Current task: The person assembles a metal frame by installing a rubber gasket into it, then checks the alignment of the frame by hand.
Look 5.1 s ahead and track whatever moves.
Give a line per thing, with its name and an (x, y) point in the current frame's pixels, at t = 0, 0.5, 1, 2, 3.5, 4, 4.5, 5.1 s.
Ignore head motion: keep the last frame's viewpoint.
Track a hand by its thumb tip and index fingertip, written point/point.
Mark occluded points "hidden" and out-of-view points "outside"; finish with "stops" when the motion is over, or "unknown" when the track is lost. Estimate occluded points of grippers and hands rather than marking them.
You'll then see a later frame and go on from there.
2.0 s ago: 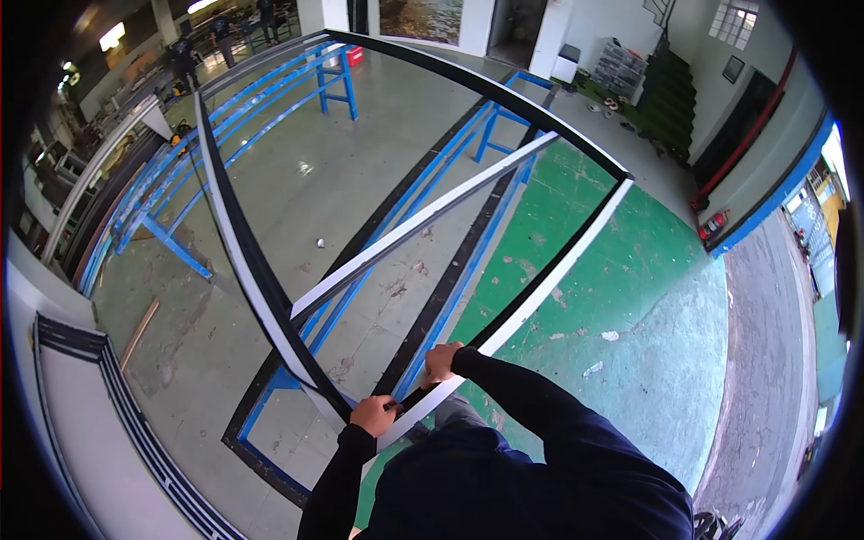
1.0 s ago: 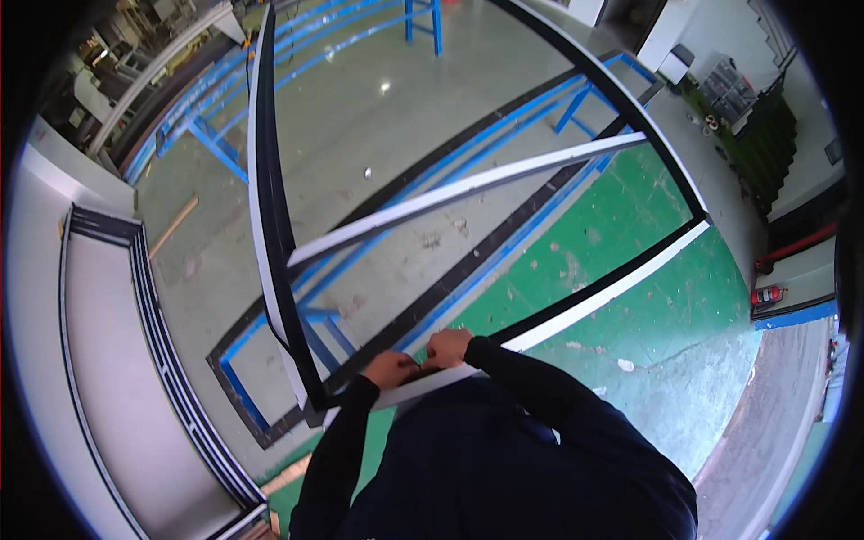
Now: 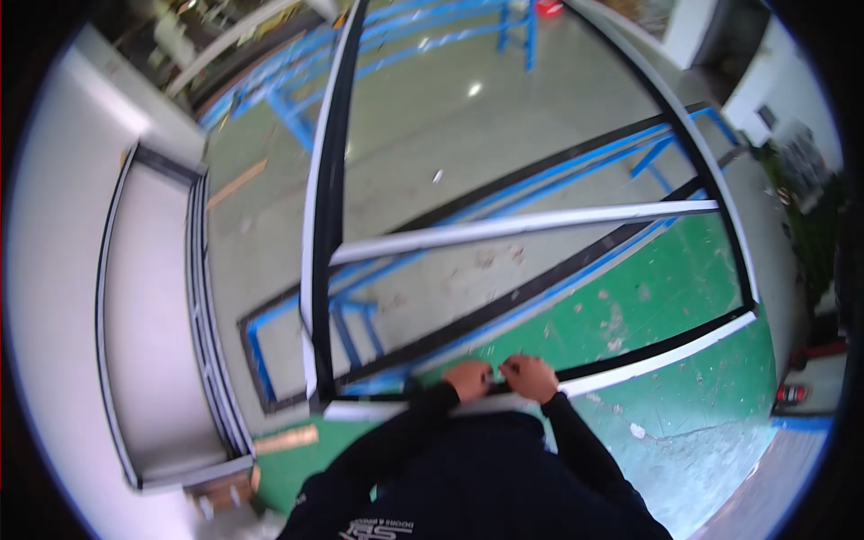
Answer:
black rubber gasket strip: (302, 313) (302, 313) (285, 319) (280, 294) (291, 271) (294, 266) stops
left hand: (491, 380)/(485, 378) (290, 398)/(292, 399) (313, 381)/(307, 376) (310, 362)/(303, 349) (315, 317)/(323, 310) (317, 379)/(295, 351) (319, 380)/(295, 351) (286, 405)/(293, 407)
right hand: (503, 367)/(509, 370) (383, 398)/(393, 393) (332, 397)/(348, 392) (474, 347)/(488, 337) (307, 346)/(307, 345) (324, 327)/(331, 326) (327, 326)/(336, 334) (328, 345)/(334, 350)

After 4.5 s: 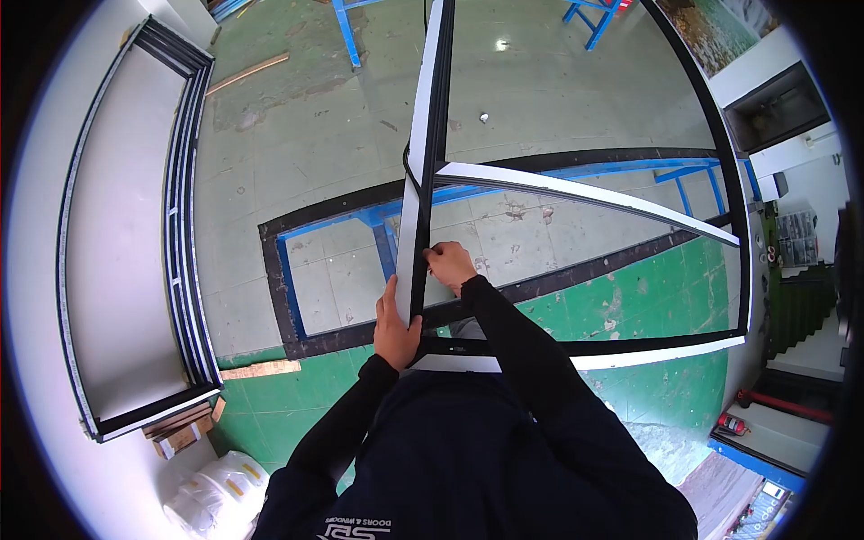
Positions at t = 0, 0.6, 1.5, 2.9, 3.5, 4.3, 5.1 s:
black rubber gasket strip: (406, 162) (406, 161) (410, 152) (411, 149) (410, 142) (418, 119) (418, 119)
left hand: (416, 321)/(389, 279) (339, 349)/(344, 350) (395, 350)/(384, 330) (403, 351)/(389, 328) (398, 356)/(383, 336) (248, 408)/(254, 415) (199, 244)/(204, 235)
right hand: (426, 251)/(430, 262) (421, 275)/(421, 282) (418, 313)/(428, 298) (416, 331)/(432, 314) (415, 336)/(427, 328) (197, 370)/(202, 366) (242, 150)/(251, 153)

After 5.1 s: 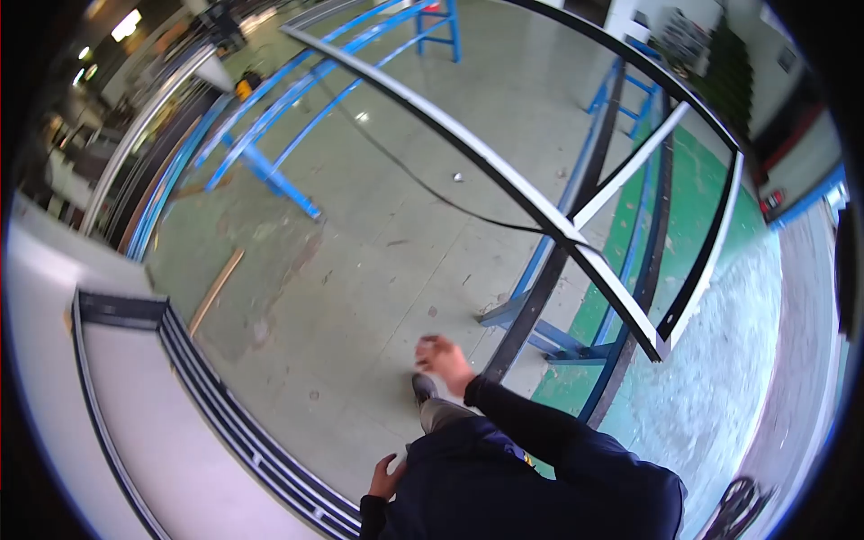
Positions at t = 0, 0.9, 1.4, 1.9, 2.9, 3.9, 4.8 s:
black rubber gasket strip: (466, 212) (464, 232) (438, 147) (444, 149) (462, 177) (470, 191) (486, 202)
left hand: (404, 464)/(393, 454) (450, 183)/(449, 178) (425, 85)/(422, 86) (439, 88)/(440, 84) (466, 122)/(465, 121) (476, 135)/(478, 137) (496, 150)/(500, 152)
right hand: (421, 343)/(419, 340) (520, 178)/(517, 172) (499, 122)/(510, 121) (495, 129)/(496, 128) (481, 133)/(484, 136) (483, 138)/(490, 148) (502, 150)/(511, 164)

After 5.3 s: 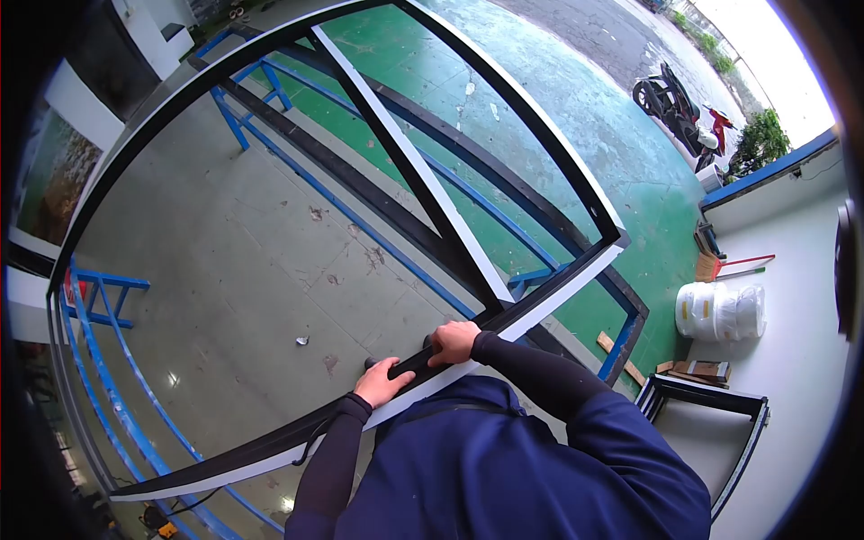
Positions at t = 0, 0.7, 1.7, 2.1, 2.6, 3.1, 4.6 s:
black rubber gasket strip: (417, 363) (457, 344) (484, 325) (489, 320) (495, 314) (502, 311) (481, 325)
left hand: (412, 374)/(396, 359) (440, 359)/(420, 349) (470, 340)/(445, 335) (484, 331)/(458, 329) (504, 318)/(475, 319) (512, 315)/(477, 317) (487, 330)/(459, 325)
right hand: (431, 365)/(444, 353) (522, 281)/(527, 286) (562, 249)/(567, 260) (545, 264)/(554, 265) (512, 316)/(524, 301) (520, 307)/(525, 303) (551, 281)/(559, 272)

